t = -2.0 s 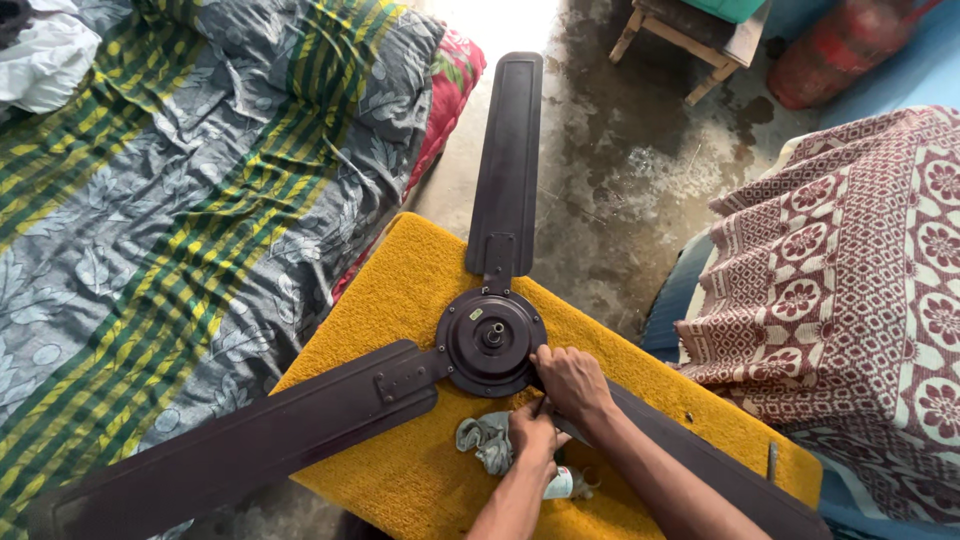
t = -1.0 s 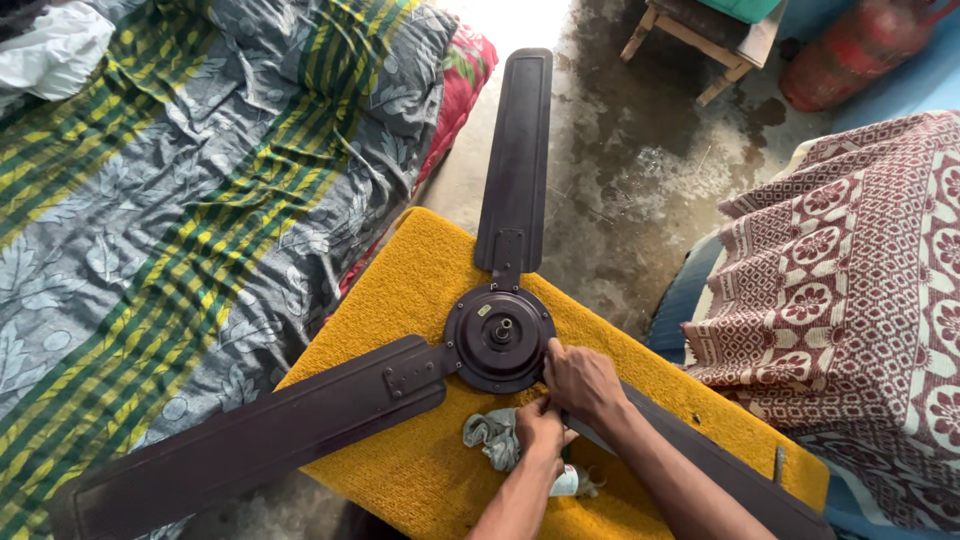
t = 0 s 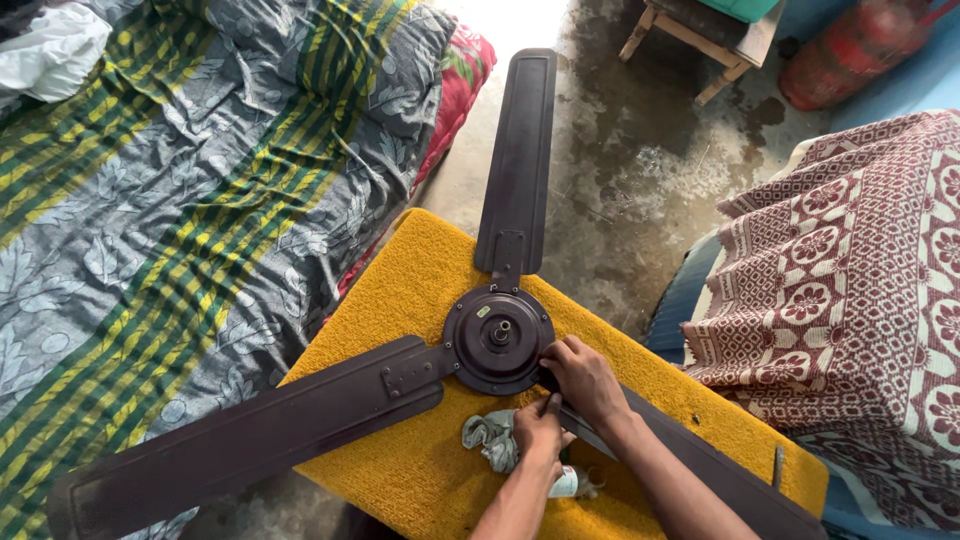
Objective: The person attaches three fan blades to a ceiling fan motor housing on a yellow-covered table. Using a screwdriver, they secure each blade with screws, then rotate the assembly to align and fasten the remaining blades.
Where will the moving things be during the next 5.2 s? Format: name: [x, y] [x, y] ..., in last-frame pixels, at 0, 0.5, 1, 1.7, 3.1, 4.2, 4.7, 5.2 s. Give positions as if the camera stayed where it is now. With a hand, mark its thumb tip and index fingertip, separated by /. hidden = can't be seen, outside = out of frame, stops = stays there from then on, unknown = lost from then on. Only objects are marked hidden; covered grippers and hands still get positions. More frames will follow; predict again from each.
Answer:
left hand: [557, 393]/[565, 393] [556, 394]/[565, 395] [555, 393]/[562, 391] [548, 399]/[558, 398] [537, 406]/[526, 414] [507, 387]/[497, 307] stops
right hand: [543, 365]/[549, 357] [542, 356]/[553, 355] [543, 360]/[558, 365] [534, 360]/[555, 376] [586, 394]/[585, 382] [524, 380]/[539, 386] [523, 380]/[534, 405] [523, 377]/[535, 391]

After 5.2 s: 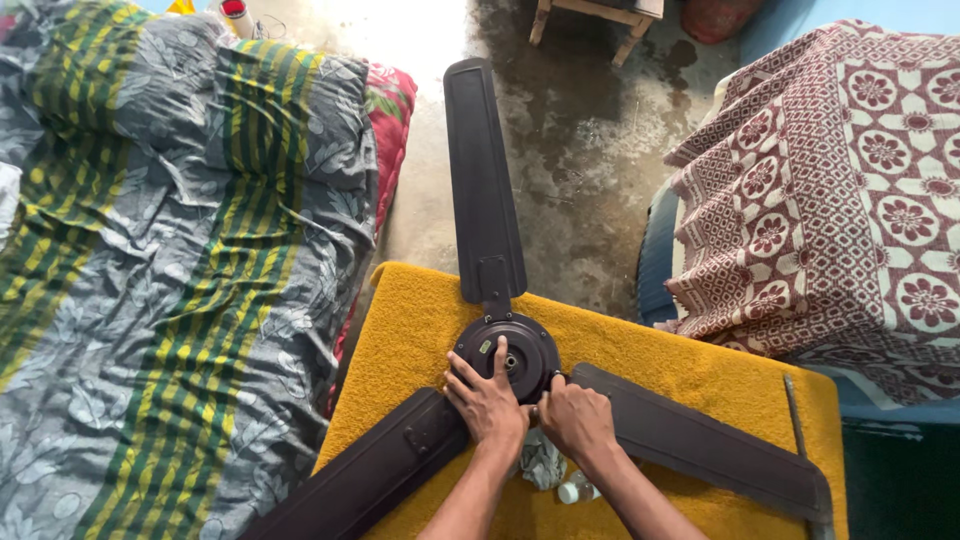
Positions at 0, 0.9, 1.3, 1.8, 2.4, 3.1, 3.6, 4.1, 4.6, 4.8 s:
green-handled screwdriver: hidden hidden hidden [588, 459] [620, 420] [585, 368] [572, 372] stops
left hand: [531, 407]/[499, 333] [536, 404]/[501, 331] [537, 405]/[504, 331] [537, 406]/[502, 333] [556, 396]/[496, 333] [544, 383]/[491, 338] [545, 379]/[491, 336] [547, 386]/[477, 326] stops
right hand: [545, 392]/[560, 400] [629, 455]/[622, 460] [580, 453]/[594, 472] [602, 476]/[607, 465] [632, 425]/[650, 428] [594, 374]/[595, 364] [566, 379]/[589, 356] [570, 353]/[583, 365] [572, 370]/[586, 370] [594, 369]/[588, 359]

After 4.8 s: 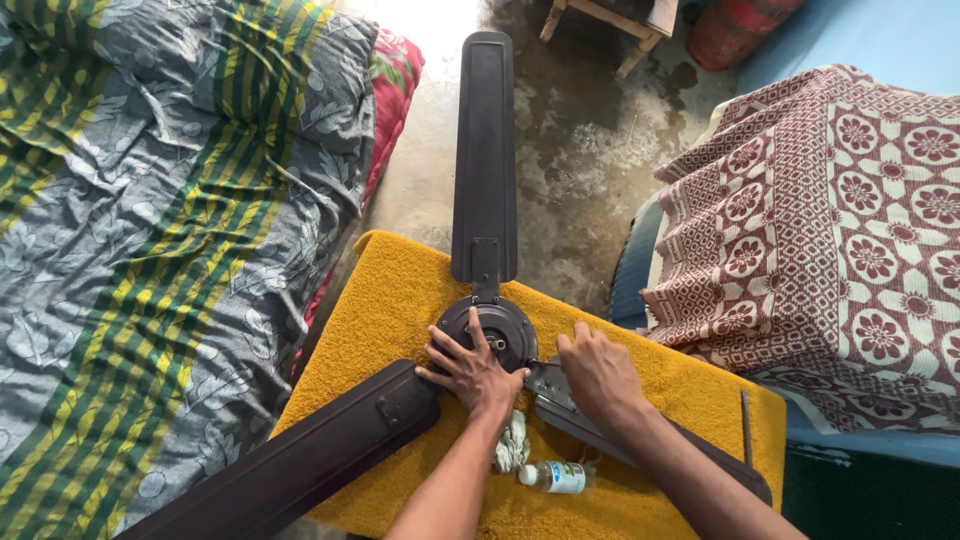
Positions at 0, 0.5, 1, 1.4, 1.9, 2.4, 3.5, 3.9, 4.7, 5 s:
green-handled screwdriver: [555, 363] [555, 361] [552, 369] [553, 367] [544, 360] [550, 354] [568, 374] [559, 381] [540, 379] [542, 380]
left hand: [527, 373]/[469, 305] [529, 375]/[470, 306] [530, 378]/[472, 311] [532, 377]/[471, 310] [527, 368]/[471, 304] [530, 367]/[472, 302] [525, 371]/[468, 304] [520, 377]/[471, 303] [518, 377]/[471, 302] [511, 392]/[474, 301]
right hand: [582, 364]/[576, 353] [582, 353]/[570, 340] [569, 363]/[576, 360] [572, 362]/[573, 360] [557, 354]/[566, 350] [574, 359]/[573, 358] [566, 381]/[575, 371] [567, 382]/[554, 378] [565, 378]/[554, 379] [566, 378]/[564, 371]

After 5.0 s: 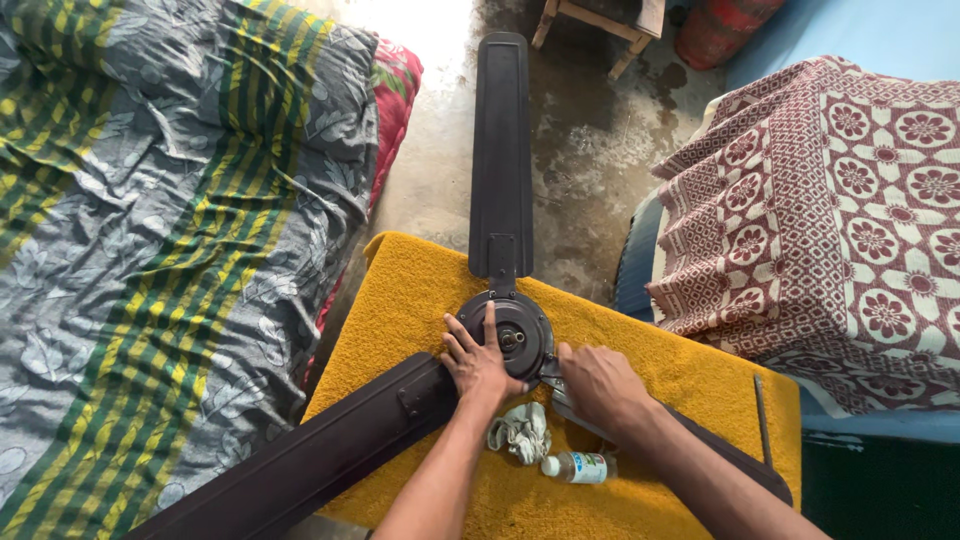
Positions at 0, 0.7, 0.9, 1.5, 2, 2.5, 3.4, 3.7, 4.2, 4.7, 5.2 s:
green-handled screwdriver: [557, 375] [569, 376] [572, 384] [563, 381] [567, 374] [559, 375] [574, 392] [566, 377] [570, 376] [569, 380] [571, 388]
right hand: [580, 371]/[578, 365] [595, 374]/[598, 378] [581, 391]/[602, 406] [585, 373]/[574, 363] [592, 371]/[578, 365] [582, 368]/[573, 367] [577, 405]/[600, 393] [577, 382]/[594, 394] [580, 382]/[602, 395] [575, 380]/[593, 391] [580, 390]/[600, 395]

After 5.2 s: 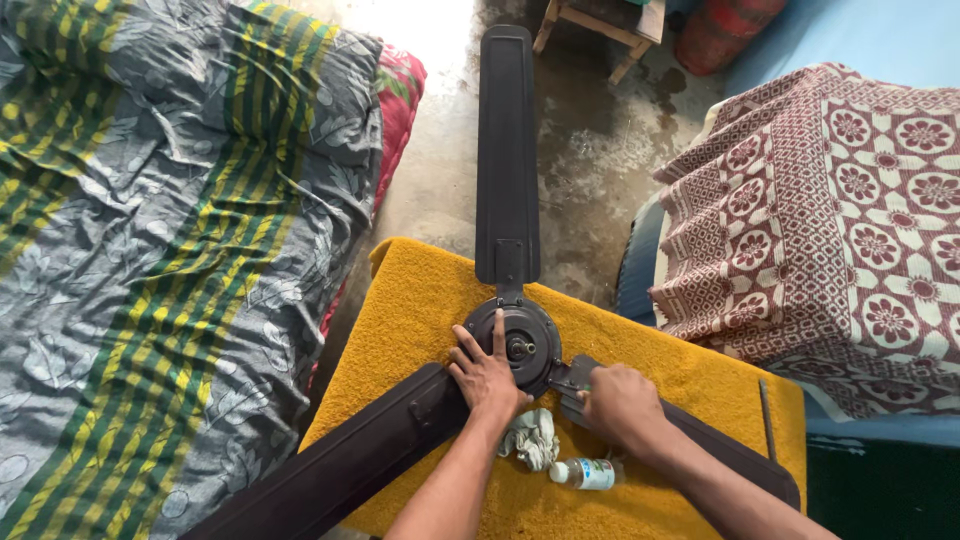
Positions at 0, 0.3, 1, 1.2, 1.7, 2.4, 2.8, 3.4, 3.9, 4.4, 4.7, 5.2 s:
green-handled screwdriver: [579, 391] [588, 392] [578, 388] [584, 383] [567, 381] [573, 385] [579, 365] [597, 361] [590, 359] [572, 359] [582, 362] [617, 374]
right hand: [588, 393]/[608, 398] [596, 398]/[598, 377] [591, 390]/[611, 410] [584, 391]/[601, 395] [579, 386]/[593, 383] [590, 406]/[595, 406] [578, 379]/[583, 373] [602, 374]/[608, 367] [595, 372]/[611, 374] [594, 372]/[595, 381] [595, 366]/[604, 367] [613, 378]/[621, 379]

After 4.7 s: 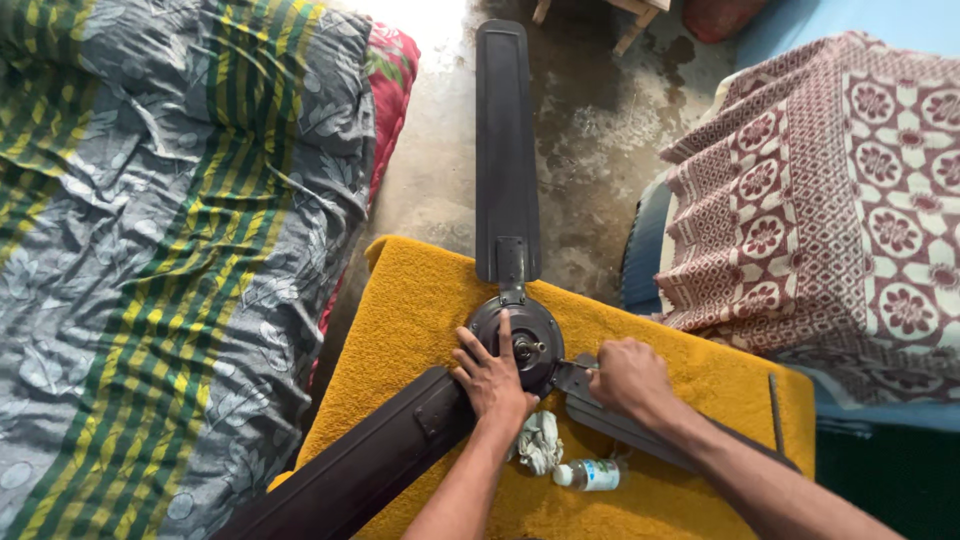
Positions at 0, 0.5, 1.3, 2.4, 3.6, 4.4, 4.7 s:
dark three-blade ceiling fan: [513, 345] [512, 353] [527, 372] [516, 363] [528, 374] [531, 377] [531, 384]
green-handled screwdriver: [586, 369] [626, 380] [677, 389] [677, 368] stops
left hand: [534, 399]/[499, 309] [532, 407]/[493, 317] [522, 416]/[500, 397] [483, 342]/[470, 325] [517, 308]/[506, 326] [515, 303]/[519, 328] [520, 309]/[521, 332]
right hand: [600, 371]/[610, 371] [620, 381]/[628, 382] [666, 392]/[662, 373] [526, 356]/[548, 370] [545, 368]/[586, 375] [541, 371]/[571, 380] [592, 366]/[576, 347]

